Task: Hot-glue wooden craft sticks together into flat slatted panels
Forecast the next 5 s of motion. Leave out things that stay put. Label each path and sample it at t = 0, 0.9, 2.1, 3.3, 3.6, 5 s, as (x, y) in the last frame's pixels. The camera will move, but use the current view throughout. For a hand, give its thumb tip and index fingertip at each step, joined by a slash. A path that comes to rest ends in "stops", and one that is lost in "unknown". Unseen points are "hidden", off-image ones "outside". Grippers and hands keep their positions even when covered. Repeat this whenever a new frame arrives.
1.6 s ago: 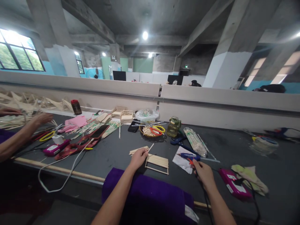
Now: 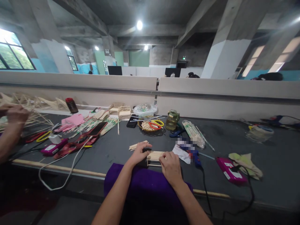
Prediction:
right hand: (162, 161)/(161, 162) (162, 159)/(162, 161) (179, 157)/(177, 153) (177, 161)/(172, 160) (176, 162)/(171, 162) (173, 162)/(167, 157)

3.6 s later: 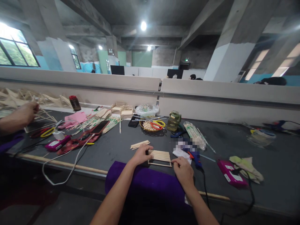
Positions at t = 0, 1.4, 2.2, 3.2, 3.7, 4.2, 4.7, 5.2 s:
blue hot glue gun: (194, 154) (194, 154) (194, 154) (189, 153) (192, 148) (173, 150) stops
thin wooden craft stick: hidden hidden hidden (144, 139) (146, 143) (150, 149) stops
left hand: (152, 157)/(153, 150) (149, 155)/(152, 149) (140, 146)/(140, 147) (143, 142)/(144, 144) (148, 143)/(148, 144) (152, 149)/(152, 150) stops
right hand: (177, 162)/(172, 163) (174, 162)/(168, 157) (187, 157)/(186, 153) (191, 156)/(191, 159) (188, 152)/(187, 153) (169, 156)/(167, 154) (169, 157)/(167, 155) (169, 157)/(168, 156)

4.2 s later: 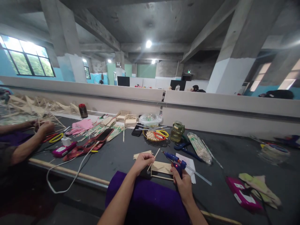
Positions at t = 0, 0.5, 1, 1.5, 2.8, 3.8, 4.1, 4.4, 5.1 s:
blue hot glue gun: (178, 162) (178, 163) (177, 163) (177, 163) (167, 168) stops
thin wooden craft stick: (154, 159) (155, 161) (155, 161) (155, 161) (146, 151) stops
left hand: (156, 160)/(155, 161) (157, 162)/(156, 163) (157, 162)/(157, 163) (157, 162)/(157, 163) (148, 150)/(148, 151) stops
right hand: (173, 168)/(172, 166) (173, 170)/(171, 168) (173, 170)/(172, 169) (174, 169)/(171, 169) (166, 175)/(165, 169) (166, 175)/(164, 169) (166, 175)/(164, 169) (166, 175)/(164, 169) (167, 176)/(165, 171)

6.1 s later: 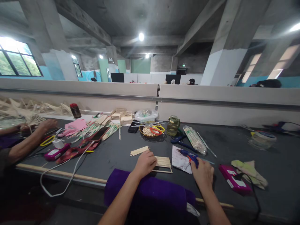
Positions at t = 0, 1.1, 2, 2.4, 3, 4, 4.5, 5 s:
left hand: (157, 161)/(156, 164) (156, 159)/(158, 158) (147, 157)/(151, 150) (148, 160)/(152, 152) (154, 167)/(155, 155) (154, 166)/(156, 157) (143, 152)/(147, 150) (153, 162)/(153, 154)
right hand: (193, 161)/(197, 159) (163, 167)/(163, 169) (164, 166)/(164, 167) (164, 166)/(164, 168) (182, 170)/(180, 168) (173, 178)/(169, 171) (177, 176)/(173, 172) (177, 176)/(172, 168)

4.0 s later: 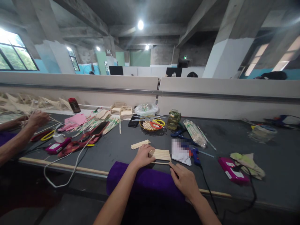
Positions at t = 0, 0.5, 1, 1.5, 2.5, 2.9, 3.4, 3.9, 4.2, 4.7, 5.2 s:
left hand: (154, 159)/(156, 150) (144, 146)/(147, 143) (153, 155)/(153, 147) (154, 157)/(154, 150) (139, 144)/(141, 144) (139, 146)/(139, 148) (137, 145)/(139, 146) (143, 143)/(145, 144) (146, 145)/(147, 145) (148, 145)/(147, 148) (149, 147)/(147, 148)
right hand: (172, 170)/(169, 164) (177, 168)/(172, 164) (176, 168)/(172, 160) (176, 167)/(172, 161) (173, 167)/(173, 168) (170, 162)/(169, 165) (174, 158)/(174, 161) (196, 155)/(198, 154) (192, 156)/(194, 159) (193, 152)/(195, 155) (192, 161)/(193, 158)

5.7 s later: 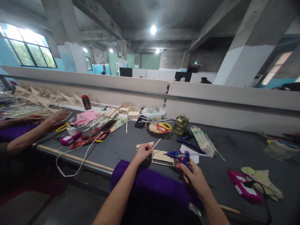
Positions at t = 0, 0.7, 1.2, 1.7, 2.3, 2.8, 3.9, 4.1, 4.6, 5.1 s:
blue hot glue gun: (182, 157) (167, 159) (167, 159) (167, 159) (167, 159) (172, 158) (193, 166) (193, 166) (193, 166) (197, 164)
thin wooden craft stick: (154, 146) (153, 146) (153, 146) (153, 146) (153, 146) (154, 146) (160, 151) stops
left hand: (154, 150)/(152, 151) (154, 150)/(152, 151) (153, 150)/(152, 151) (153, 150)/(152, 151) (154, 151)/(152, 151) (154, 150)/(153, 151) (157, 153)/(157, 154) stops
right hand: (181, 164)/(180, 160) (168, 167)/(168, 159) (168, 167)/(169, 158) (168, 167)/(169, 158) (168, 167)/(170, 159) (172, 165)/(171, 159) (192, 174)/(191, 171) (193, 174)/(191, 171) (193, 174)/(191, 170) (197, 169)/(195, 171)

